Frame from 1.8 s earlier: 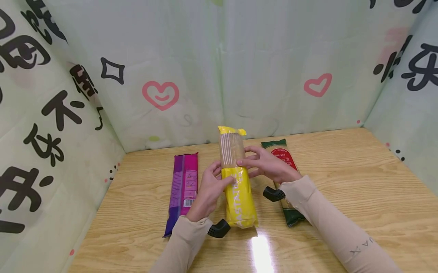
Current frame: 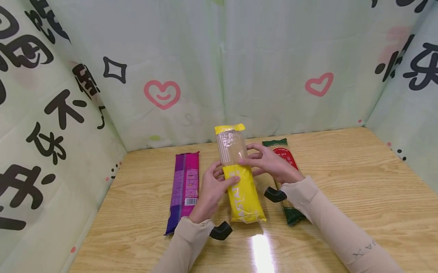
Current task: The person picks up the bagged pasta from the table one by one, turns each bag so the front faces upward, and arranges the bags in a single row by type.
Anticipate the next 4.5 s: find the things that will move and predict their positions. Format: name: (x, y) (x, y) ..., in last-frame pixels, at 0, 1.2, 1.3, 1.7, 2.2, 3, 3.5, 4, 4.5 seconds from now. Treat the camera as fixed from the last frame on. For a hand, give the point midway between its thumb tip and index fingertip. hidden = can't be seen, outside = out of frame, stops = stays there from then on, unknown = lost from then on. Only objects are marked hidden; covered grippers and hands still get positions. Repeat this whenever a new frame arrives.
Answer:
yellow pasta bag: (239, 173) (240, 173) (240, 174) (238, 174) (238, 176) (239, 180) (240, 181) stops
right hand: (247, 155) (249, 157) (249, 157) (248, 158) (247, 161) (248, 166) (250, 167) stops

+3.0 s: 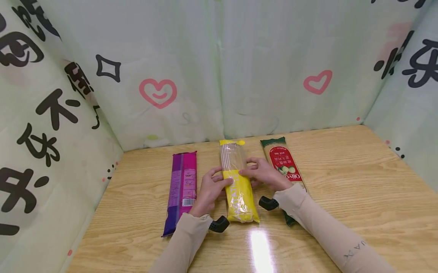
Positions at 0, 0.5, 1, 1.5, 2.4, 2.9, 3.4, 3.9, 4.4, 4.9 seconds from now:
left hand: (234, 172) (234, 173) (234, 174) (231, 173) (210, 173) (197, 173) (184, 175) (176, 177) (176, 181) (179, 184)
right hand: (247, 165) (248, 166) (248, 168) (251, 167) (237, 167) (226, 168) (216, 172) (210, 177) (203, 180) (200, 182)

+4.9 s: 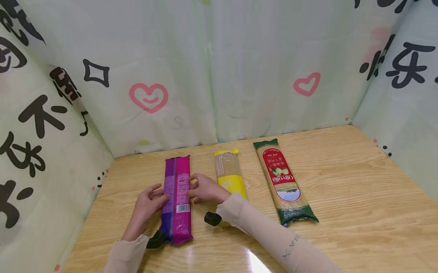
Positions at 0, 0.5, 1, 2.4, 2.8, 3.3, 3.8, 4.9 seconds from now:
purple and magenta pasta bag: (177, 198) (176, 198) (177, 198) (181, 194) (186, 193) (190, 190) stops
left hand: (173, 189) (175, 189) (177, 189) (181, 184) (186, 183) (193, 179) stops
right hand: (194, 186) (191, 187) (190, 191) (193, 183) (197, 181) (201, 175) stops

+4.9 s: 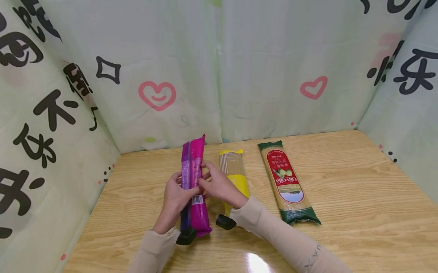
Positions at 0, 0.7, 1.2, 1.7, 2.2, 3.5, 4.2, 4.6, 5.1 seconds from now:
purple and magenta pasta bag: (194, 184) (193, 182) (195, 181) (197, 181) (199, 180) stops
left hand: (199, 178) (195, 176) (198, 176) (199, 176) (200, 175) (203, 171) (206, 173) (206, 174) (201, 172)
right hand: (204, 173) (209, 171) (209, 167) stops

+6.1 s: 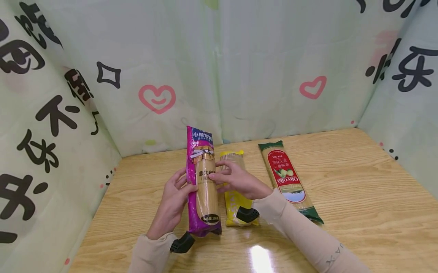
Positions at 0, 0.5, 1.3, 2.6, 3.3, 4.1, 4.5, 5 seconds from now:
purple and magenta pasta bag: (203, 181) (207, 182) (206, 184) (206, 184) (203, 185) (193, 190) (189, 193) (188, 196)
left hand: (200, 175) (204, 175) (206, 177) (203, 177) (200, 177) (190, 182) (187, 186) (187, 188)
right hand: (218, 169) (220, 167) (219, 168) (220, 166) (218, 167) (207, 171) (203, 177) (201, 181)

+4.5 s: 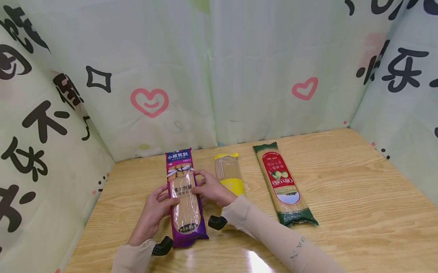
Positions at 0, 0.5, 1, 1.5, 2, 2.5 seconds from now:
right hand: (198, 180) (196, 185) (195, 187) (195, 190) (199, 193) (202, 186)

